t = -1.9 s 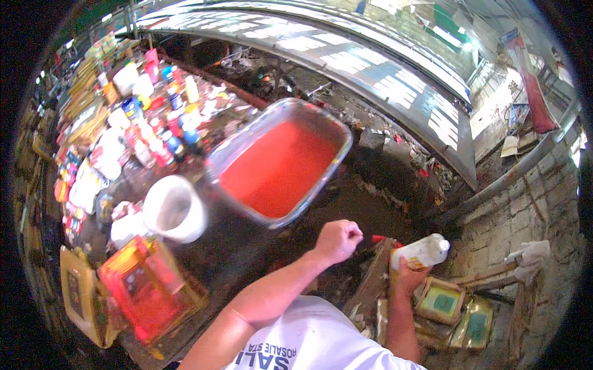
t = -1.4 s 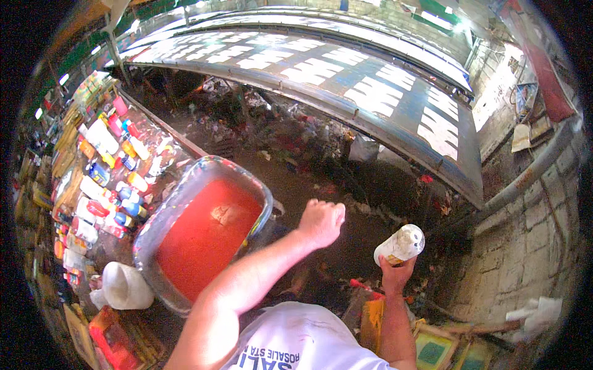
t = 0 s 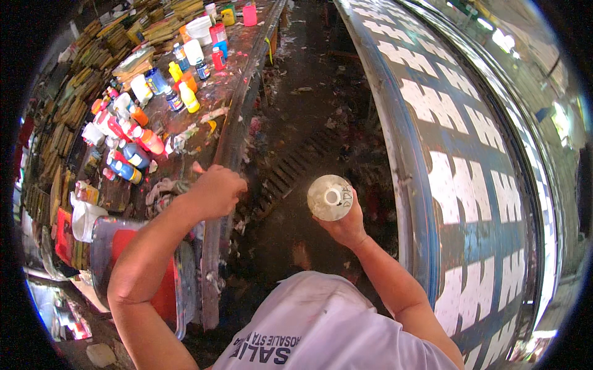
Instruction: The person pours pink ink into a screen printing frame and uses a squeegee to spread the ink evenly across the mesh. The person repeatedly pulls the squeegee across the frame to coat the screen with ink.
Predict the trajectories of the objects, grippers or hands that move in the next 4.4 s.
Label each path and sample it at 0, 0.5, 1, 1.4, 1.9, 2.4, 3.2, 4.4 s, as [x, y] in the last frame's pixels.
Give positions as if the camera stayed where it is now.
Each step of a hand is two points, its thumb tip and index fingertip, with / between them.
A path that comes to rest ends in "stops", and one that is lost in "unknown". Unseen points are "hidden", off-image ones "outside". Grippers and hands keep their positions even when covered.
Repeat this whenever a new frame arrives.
translucent white plastic bottle: [330, 198] [305, 87] [283, 26] [253, 4] [243, 5] [242, 8] [220, 26] [217, 28]
left hand: [232, 202]/[239, 193] [285, 116]/[273, 81] [292, 41]/[276, 32] [257, 17]/[242, 11] [240, 16]/[233, 8] [240, 16]/[233, 10] [224, 31]/[213, 33] [264, 22]/[250, 20]
right hand: [314, 214]/[333, 184] [296, 111]/[306, 89] [279, 48]/[280, 36] [283, 30]/[282, 20] [294, 28]/[291, 24] [287, 24]/[284, 21] [285, 27]/[281, 25] outside

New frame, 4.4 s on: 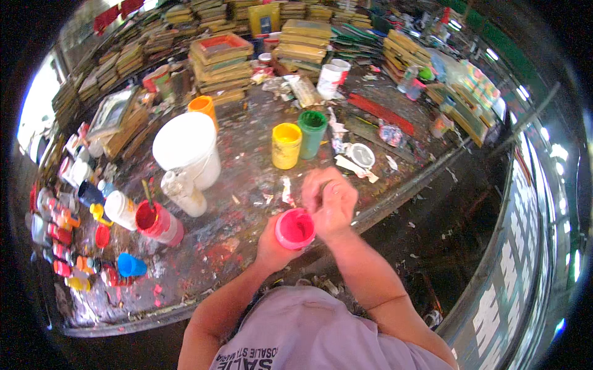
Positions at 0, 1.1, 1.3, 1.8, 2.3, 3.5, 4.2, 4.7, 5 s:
pink ink jar: [295, 229] [290, 242] [286, 239] [293, 237] [298, 238] stops
flat wooden stirring stick: [310, 213] hidden hidden hidden [309, 245] [303, 238] [315, 241] [318, 228] [318, 225]
right hand: [332, 187]/[308, 199] [317, 212]/[301, 232] [338, 218]/[311, 229] [339, 222]/[313, 231] [338, 211]/[317, 228] [362, 215]/[327, 226] [341, 222]/[316, 237] [374, 205]/[332, 223] [373, 215]/[335, 227]

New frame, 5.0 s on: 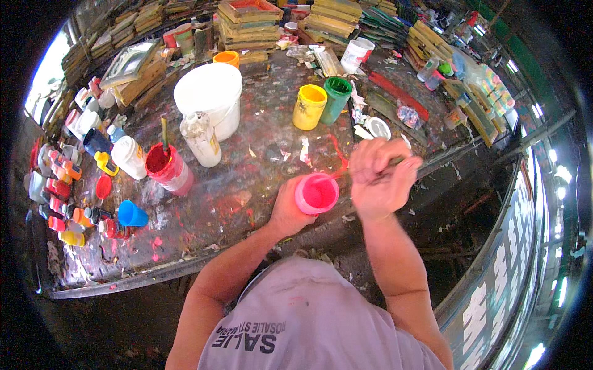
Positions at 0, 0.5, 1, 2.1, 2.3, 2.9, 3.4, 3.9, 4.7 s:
pink ink jar: [317, 193] [362, 192] [442, 199] [443, 121] [442, 119] [442, 119] [442, 119] [442, 119] [437, 117]
flat wooden stirring stick: [358, 166] [427, 203] [497, 215] [464, 107] [463, 105] [463, 105] [463, 105] [463, 105] [412, 93]
red squeegee: [399, 94] [399, 94] [399, 94] [399, 94] [399, 94] [397, 91] [438, 78] [497, 127] [503, 182]
left hand: [322, 211]/[313, 180] [362, 208]/[352, 171] [434, 215]/[437, 184] [432, 123]/[427, 111] [403, 100]/[394, 99] [392, 83]/[385, 88] [432, 77]/[436, 70] [483, 127]/[484, 138] [429, 130]/[423, 109]
right hand: [410, 162]/[369, 173] [481, 214]/[430, 209] [513, 223]/[486, 223] [485, 183]/[485, 180] [483, 173]/[482, 170] [484, 183]/[484, 181] [475, 157]/[474, 155] [493, 130]/[485, 122] [509, 189]/[506, 188]

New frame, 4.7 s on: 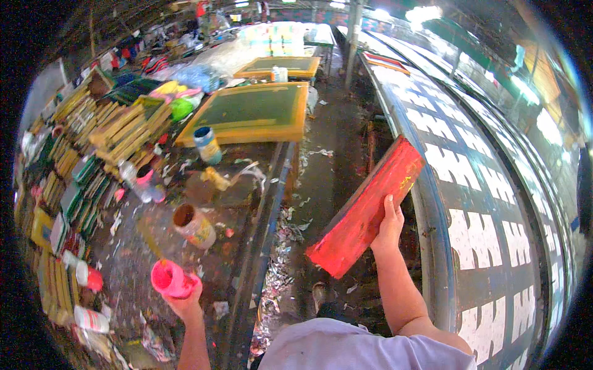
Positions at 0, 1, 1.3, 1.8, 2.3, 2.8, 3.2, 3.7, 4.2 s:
pink ink jar: [173, 280] [236, 93] [293, 56] [324, 44] [328, 39] [343, 41] [347, 43] [359, 46] [367, 48]
flat wooden stirring stick: [152, 244] [167, 65] [252, 35] [296, 28] [312, 28] [334, 32] [343, 42] [369, 55] [377, 58]
red squeegee: [368, 208] [381, 99] [393, 92] [399, 80] [379, 66] [387, 64] stops
left hand: [196, 286]/[164, 276] [232, 109]/[213, 99] [291, 67]/[280, 60] [322, 51]/[316, 45] [328, 45]/[324, 40] [344, 46]/[341, 42] [347, 48]/[346, 44] [357, 51]/[360, 48] [365, 52]/[369, 49]
right hand: [392, 194]/[385, 188] [392, 96]/[390, 95] [404, 89]/[401, 89] [408, 78]/[406, 78] [385, 63]/[384, 64] [392, 63]/[392, 64] [391, 63]/[391, 64] [389, 68]/[390, 69] [386, 68]/[390, 68]

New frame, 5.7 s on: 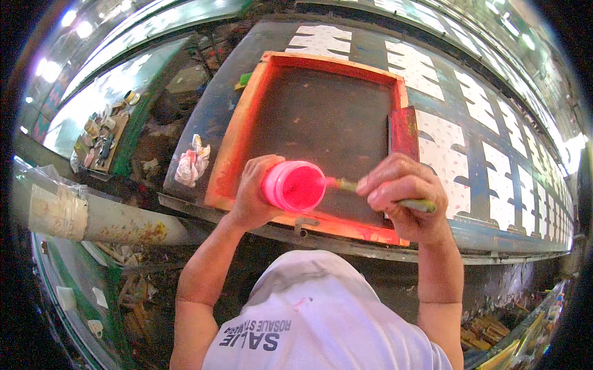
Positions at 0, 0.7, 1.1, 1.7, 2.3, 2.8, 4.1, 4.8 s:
pink ink jar: [293, 186] [345, 189] [378, 199] [392, 201] [305, 184] [217, 177] [388, 208] [349, 213]
flat wooden stirring stick: [371, 191] [417, 206] [435, 225] [434, 222] [358, 210] [258, 199] [434, 249] [419, 237]
left hand: [296, 202]/[282, 159] [311, 204]/[323, 162] [332, 197]/[354, 172] [345, 190]/[373, 174] [278, 179]/[308, 162] [213, 177]/[231, 156] [347, 193]/[376, 176] [326, 199]/[341, 178]
right hand: [361, 214]/[365, 207] [412, 218]/[422, 213] [424, 241]/[421, 232] [423, 240]/[419, 228] [385, 237]/[377, 224] [303, 222]/[293, 208] [431, 259]/[427, 249] [454, 255]/[447, 246]

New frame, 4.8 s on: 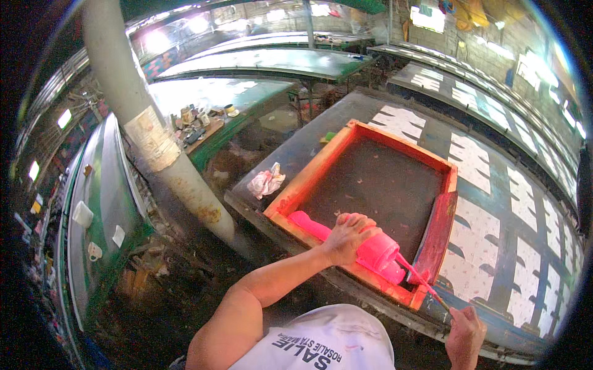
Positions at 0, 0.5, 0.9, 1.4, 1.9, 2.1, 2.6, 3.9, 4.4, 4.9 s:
pink ink jar: [374, 250] [377, 236] [378, 232] [384, 221] [290, 137] [286, 144] stops
flat wooden stirring stick: [425, 286] [421, 293] [440, 280] [429, 207] [289, 104] [281, 106] [292, 111] stops
crumpled ink-stained white rag: [266, 181] [266, 181] [266, 181] [266, 181] [266, 181] [266, 181] [274, 172] [362, 180] [344, 162] [255, 142]
left hand: [361, 246]/[379, 230] [363, 232]/[377, 217] [360, 242]/[372, 212] [381, 251]/[387, 211] [302, 149]/[284, 137] [296, 154]/[272, 143] [278, 190]/[278, 180] [281, 166]/[304, 170] [264, 173]/[270, 166] [254, 164]/[252, 155]
right hand: [456, 322]/[452, 311] [450, 323]/[446, 316] [474, 319]/[470, 307] [453, 234]/[451, 198] [362, 247]/[370, 232] [319, 238]/[316, 227] [308, 244]/[310, 235] [361, 202]/[367, 189] [356, 170]/[359, 161] [237, 168]/[247, 156]

